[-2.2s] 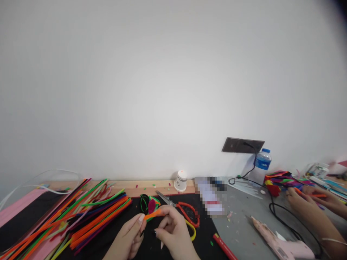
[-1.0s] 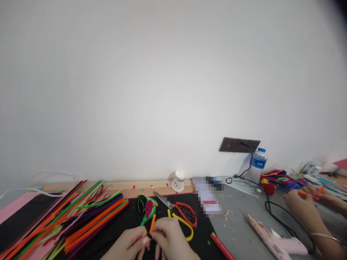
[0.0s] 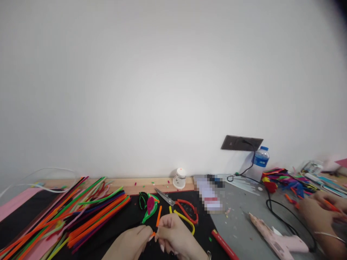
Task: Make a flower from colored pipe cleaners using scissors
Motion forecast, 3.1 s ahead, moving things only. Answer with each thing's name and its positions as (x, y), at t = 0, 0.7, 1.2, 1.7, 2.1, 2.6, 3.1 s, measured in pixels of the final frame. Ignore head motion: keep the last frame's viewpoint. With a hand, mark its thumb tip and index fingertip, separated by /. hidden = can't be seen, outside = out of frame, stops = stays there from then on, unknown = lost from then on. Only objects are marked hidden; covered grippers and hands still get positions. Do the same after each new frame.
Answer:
orange pipe cleaner bundle: (155, 231) (154, 229) (154, 228) (155, 226) (148, 218) (146, 215) (146, 214)
left hand: (149, 235)/(148, 250) (153, 228)/(152, 243) (156, 231)/(152, 244) (156, 230)/(154, 245) (151, 221)/(155, 220) stops
right hand: (157, 232)/(158, 238) (158, 231)/(156, 229) (157, 228)/(156, 234) (158, 223)/(162, 229) (151, 232)/(154, 225) (152, 229)/(150, 224) (158, 226)/(153, 223)

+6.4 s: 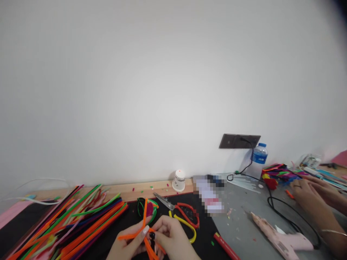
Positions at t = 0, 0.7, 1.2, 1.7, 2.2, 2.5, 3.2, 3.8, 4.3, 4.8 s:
orange pipe cleaner bundle: (145, 233) (148, 234) (152, 241) (155, 239) (152, 240) (152, 240) (151, 232) (148, 225) stops
left hand: (148, 228)/(153, 217) (147, 227)/(154, 224) (153, 243)/(155, 236) (157, 250)/(149, 254) (157, 244)/(148, 248) (157, 245)/(148, 250) (151, 234)/(151, 235) (147, 227)/(147, 226) (148, 231)/(148, 231) (149, 228)/(147, 231)
right hand: (150, 235)/(153, 234) (157, 228)/(160, 230) (156, 225)/(161, 227) (164, 214)/(160, 218) (158, 221)/(162, 222) (159, 219)/(161, 227) (162, 218)/(166, 226) (160, 227)/(163, 227) (165, 222)/(167, 225) (164, 221)/(166, 226)

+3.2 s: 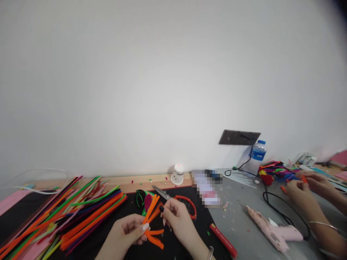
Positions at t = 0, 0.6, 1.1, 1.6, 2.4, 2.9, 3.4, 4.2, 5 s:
orange pipe cleaner bundle: (150, 222) (147, 216) (149, 218) (148, 216) (148, 216) (142, 210) (146, 212) (147, 217) (145, 212)
left hand: (150, 225)/(149, 225) (146, 218)/(145, 217) (147, 222)/(147, 221) (147, 219)/(146, 222) (148, 217)/(144, 222) (141, 214)/(139, 212) (145, 216)/(143, 217) (151, 223)/(150, 225) (147, 219)/(148, 224)
right hand: (161, 210)/(165, 217) (159, 218)/(162, 218) (163, 213)/(166, 216) (162, 213)/(164, 218) (162, 215)/(164, 220) (159, 221)/(161, 224) (156, 214)/(160, 215) (159, 220)/(159, 224) (155, 219)/(158, 212)

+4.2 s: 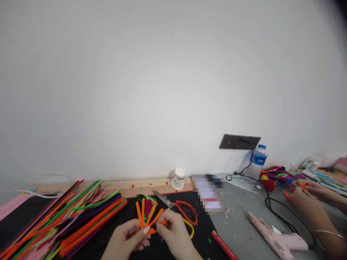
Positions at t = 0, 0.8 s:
right hand: (159, 226)/(159, 230) (155, 223)/(158, 217)

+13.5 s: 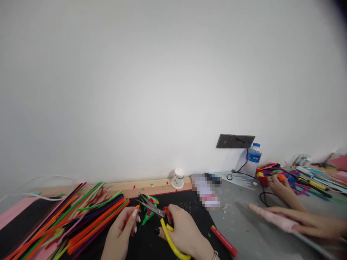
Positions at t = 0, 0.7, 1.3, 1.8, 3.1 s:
orange pipe cleaner bundle: (134, 217) (133, 222) (138, 228) (139, 227) (152, 225)
red and yellow handled scissors: (165, 220) (160, 223) (164, 226) (165, 226) (176, 206)
left hand: (139, 212)/(139, 214) (141, 214)/(141, 223) (145, 217)/(145, 225) (146, 217)/(146, 226) (150, 220)/(146, 225)
right hand: (162, 232)/(169, 221) (157, 239)/(166, 229) (172, 233)/(171, 234) (174, 231)/(171, 233) (156, 229)/(157, 240)

